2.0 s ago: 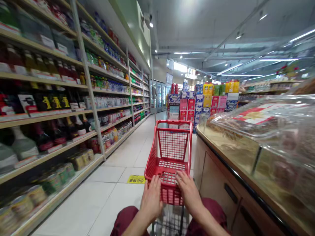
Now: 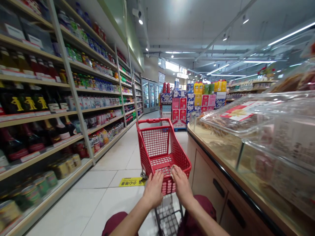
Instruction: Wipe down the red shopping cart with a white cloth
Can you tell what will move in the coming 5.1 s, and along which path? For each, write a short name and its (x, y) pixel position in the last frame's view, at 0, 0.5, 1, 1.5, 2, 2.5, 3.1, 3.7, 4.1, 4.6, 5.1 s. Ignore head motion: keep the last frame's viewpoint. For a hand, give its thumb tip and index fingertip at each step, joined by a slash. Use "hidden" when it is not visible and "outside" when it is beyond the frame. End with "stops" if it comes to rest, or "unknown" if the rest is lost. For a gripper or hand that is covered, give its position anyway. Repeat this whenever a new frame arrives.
red shopping cart: (162, 159) (160, 161) (158, 163) (158, 161) (158, 162) (157, 162) (157, 160) (156, 163) (157, 164) (160, 164) (164, 163)
white cloth: (173, 170) (166, 175) (171, 172) (179, 179) (162, 180) (156, 202) (173, 182) (160, 176) (167, 175) (162, 176) (171, 173)
left hand: (160, 194)/(163, 175) (154, 196)/(156, 176) (152, 198)/(155, 177) (151, 198)/(154, 177) (147, 197)/(151, 176) (142, 202)/(149, 179) (150, 197)/(152, 178) (152, 200)/(154, 181) (152, 200)/(154, 181) (153, 200)/(155, 180) (155, 200)/(157, 180)
right hand: (175, 180)/(170, 171) (170, 186)/(163, 179) (174, 182)/(168, 173) (185, 194)/(177, 184) (167, 196)/(159, 188) (156, 208)/(150, 200) (178, 197)/(170, 190) (164, 185)/(158, 178) (173, 184)/(166, 175) (169, 185)/(162, 176) (177, 184)/(168, 173)

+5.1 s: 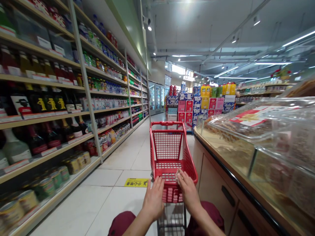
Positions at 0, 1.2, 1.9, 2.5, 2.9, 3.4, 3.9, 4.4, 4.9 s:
red shopping cart: (171, 164) (171, 163) (169, 163) (166, 162) (157, 165) (145, 170) (140, 172) (144, 172) (156, 171)
white cloth: (178, 175) (166, 177) (180, 176) (191, 174) (190, 172) (185, 175) (184, 173) (183, 172) (191, 168)
left hand: (162, 199)/(164, 180) (160, 200)/(162, 180) (157, 190)/(160, 177) (176, 198)/(174, 187) (173, 189)/(174, 173) (167, 193)/(168, 172) (160, 188)/(161, 171) (147, 182)/(148, 168) (150, 179)/(150, 164)
right hand: (184, 186)/(175, 174) (170, 190)/(163, 180) (187, 189)/(179, 175) (197, 181)/(190, 173) (194, 178)/(188, 171) (190, 186)/(182, 174) unknown

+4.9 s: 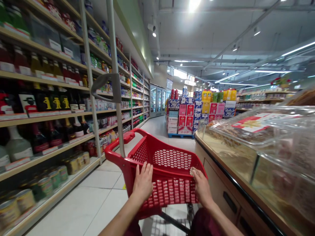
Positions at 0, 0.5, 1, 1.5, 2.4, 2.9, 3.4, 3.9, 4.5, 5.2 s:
white cloth: (193, 172) (192, 172) (177, 173) (159, 168) (136, 165) (153, 169) (167, 171) (170, 171) (197, 174) (197, 172)
left hand: (152, 181)/(152, 166) (156, 185)/(158, 168) (155, 186)/(157, 168) (156, 183)/(157, 168) (128, 174)/(134, 163) (122, 175)/(129, 163) (137, 175)/(142, 161) (142, 181)/(145, 165) (147, 186)/(150, 167) (144, 183)/(150, 165)
right hand: (196, 180)/(189, 170) (197, 186)/(188, 171) (188, 185)/(180, 171) (167, 180)/(158, 170) (139, 172)/(133, 162) (156, 175)/(148, 165) (171, 176)/(164, 165) (178, 180)/(169, 169) (203, 184)/(198, 172) (202, 183)/(196, 170)

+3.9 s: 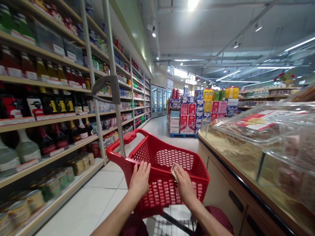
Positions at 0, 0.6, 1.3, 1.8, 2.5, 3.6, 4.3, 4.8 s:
white cloth: (175, 170) (202, 173) (202, 171) (202, 196) (175, 188) (190, 195) (187, 170) (178, 174)
left hand: (148, 181)/(149, 164) (152, 185)/(155, 166) (150, 183)/(155, 165) (151, 182)/(157, 166) unknown
right hand: (182, 179)/(174, 169) (208, 183)/(202, 171) (207, 182)/(200, 169) (205, 213)/(195, 198) (184, 188)/(177, 180) (197, 197)/(189, 188) (194, 181)/(187, 171) (181, 182)/(175, 175)

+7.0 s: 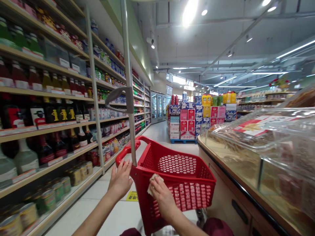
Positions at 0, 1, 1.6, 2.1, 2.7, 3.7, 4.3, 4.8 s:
white cloth: hidden (180, 193) (192, 180) (205, 190) (213, 180) (199, 183) (190, 192) (187, 194)
left hand: (127, 177)/(131, 163) (151, 184)/(154, 169) (159, 189)/(159, 172) (159, 189)/(159, 173) (156, 190)/(159, 173) stops

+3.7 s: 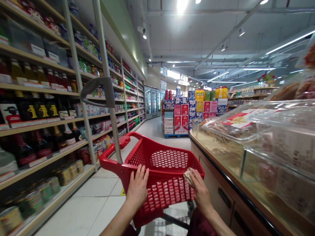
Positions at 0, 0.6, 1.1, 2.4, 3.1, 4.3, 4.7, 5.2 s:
red shopping cart: (155, 175) (156, 177) (155, 178) (155, 177) (155, 179) (162, 176) stops
white cloth: (188, 176) (179, 185) (176, 187) (178, 173) (176, 174) (179, 169) (133, 168) (131, 135)
left hand: (144, 187)/(148, 170) (145, 188)/(148, 170) (145, 188)/(148, 171) (143, 189)/(148, 171) (144, 189)/(148, 172) (116, 168)/(114, 158) (123, 171)/(121, 163) (130, 174)/(128, 174)
right hand: (195, 189)/(189, 175) (187, 191)/(177, 181) (181, 192)/(173, 184) (186, 180)/(177, 170) (182, 183)/(173, 170) (182, 175)/(176, 165) (141, 173)/(133, 160) (138, 145)/(125, 141)

